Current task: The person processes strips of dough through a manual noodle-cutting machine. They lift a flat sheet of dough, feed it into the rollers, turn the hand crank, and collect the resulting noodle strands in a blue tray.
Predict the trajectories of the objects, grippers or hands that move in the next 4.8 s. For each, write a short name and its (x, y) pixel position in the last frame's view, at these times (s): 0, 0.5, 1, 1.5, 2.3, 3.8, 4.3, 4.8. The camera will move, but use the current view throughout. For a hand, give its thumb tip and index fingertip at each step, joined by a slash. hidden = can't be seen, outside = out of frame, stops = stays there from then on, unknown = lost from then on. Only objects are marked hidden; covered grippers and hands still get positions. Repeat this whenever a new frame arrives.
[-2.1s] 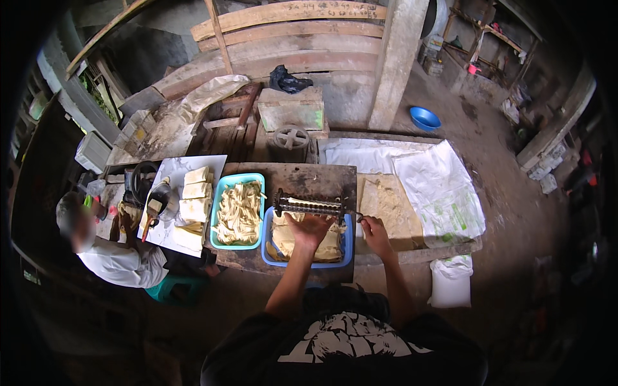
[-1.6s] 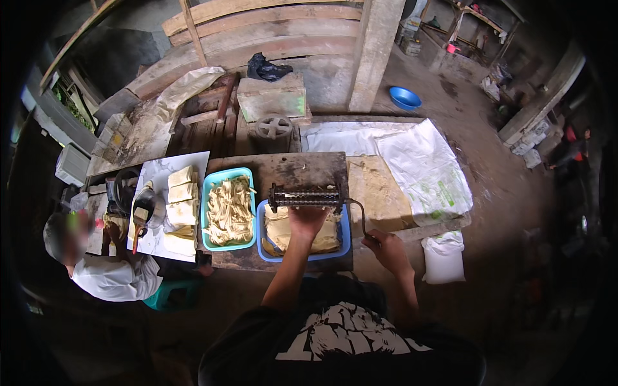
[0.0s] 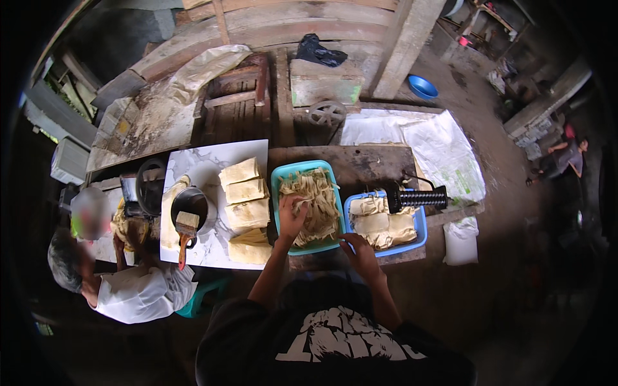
metal hand crank of noodle cutter: (419, 179) (419, 179) (419, 179) (419, 179) hidden (471, 214) (461, 187) (464, 215)
pale piece of noodle dough: (368, 206) (381, 210) (422, 232) (489, 236) (491, 211) (490, 202) (506, 198) (456, 200)
left hand: (305, 208)/(301, 202) (367, 237)/(366, 225) (401, 243)/(398, 235) (474, 245)/(473, 241) (478, 212)/(474, 200) (486, 206)/(479, 197) (500, 193)/(492, 189) (443, 208)/(447, 204)
right hand: (343, 247)/(343, 241) (368, 237)/(374, 218) (418, 239)/(423, 232) (480, 251)/(481, 233) (495, 216)/(493, 209) (506, 234)/(506, 231) (492, 185)/(489, 182) (490, 234)/(490, 231)

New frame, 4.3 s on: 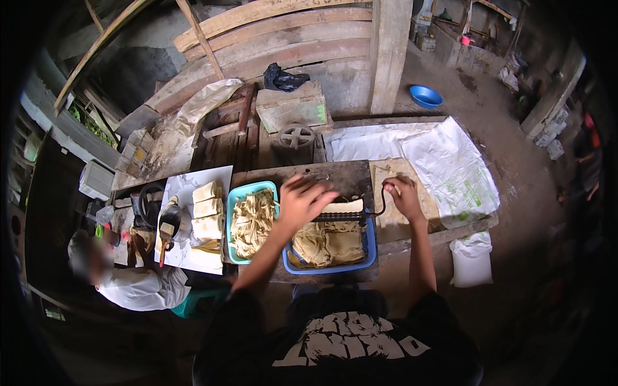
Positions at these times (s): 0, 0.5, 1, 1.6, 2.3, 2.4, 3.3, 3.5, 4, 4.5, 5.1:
metal hand crank of noodle cutter: (383, 200) (382, 234) (384, 219) (385, 205) (381, 199) (379, 206) (384, 189) stops
pale piece of noodle dough: (339, 207) (325, 214) (317, 214) (318, 222) (319, 225) (322, 228) (322, 230) (308, 230) (299, 243) (296, 253) (231, 238)
left hand: (332, 201)/(325, 197) (310, 224)/(329, 220) (309, 217)/(329, 209) (293, 221)/(321, 209) (310, 218)/(325, 211) (316, 217)/(330, 211) (320, 227)/(325, 232) (316, 232)/(321, 238) (290, 247)/(306, 251) (285, 258)/(301, 259) (232, 240)/(241, 245)
right hand: (384, 192)/(385, 189) (380, 260)/(385, 255) (383, 239)/(388, 230) (385, 203)/(387, 198) (375, 194)/(375, 193) (374, 205)/(374, 207) (394, 186)/(400, 172) (373, 222)/(375, 213) (345, 234)/(341, 233) (343, 245)/(342, 243) (263, 249)/(265, 248)

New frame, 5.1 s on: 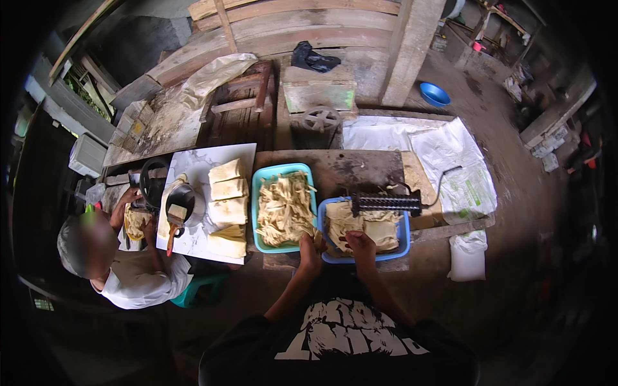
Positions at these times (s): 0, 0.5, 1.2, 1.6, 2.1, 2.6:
pale piece of noodle dough: (304, 224) (256, 176) (248, 171) hidden hidden hidden
small thin dough strand: (346, 233) (277, 190) (273, 184) (276, 193) (271, 202) (255, 190)
left hand: (305, 227)/(317, 233) (256, 165)/(253, 163) (253, 173)/(254, 163) (268, 194)/(273, 194) (236, 186)/(240, 188) (246, 194)/(245, 185)
right hand: (348, 238)/(348, 236) (281, 194)/(281, 195) (276, 187)/(276, 186) (281, 197)/(279, 194) (277, 208)/(275, 205) (260, 202)/(262, 195)

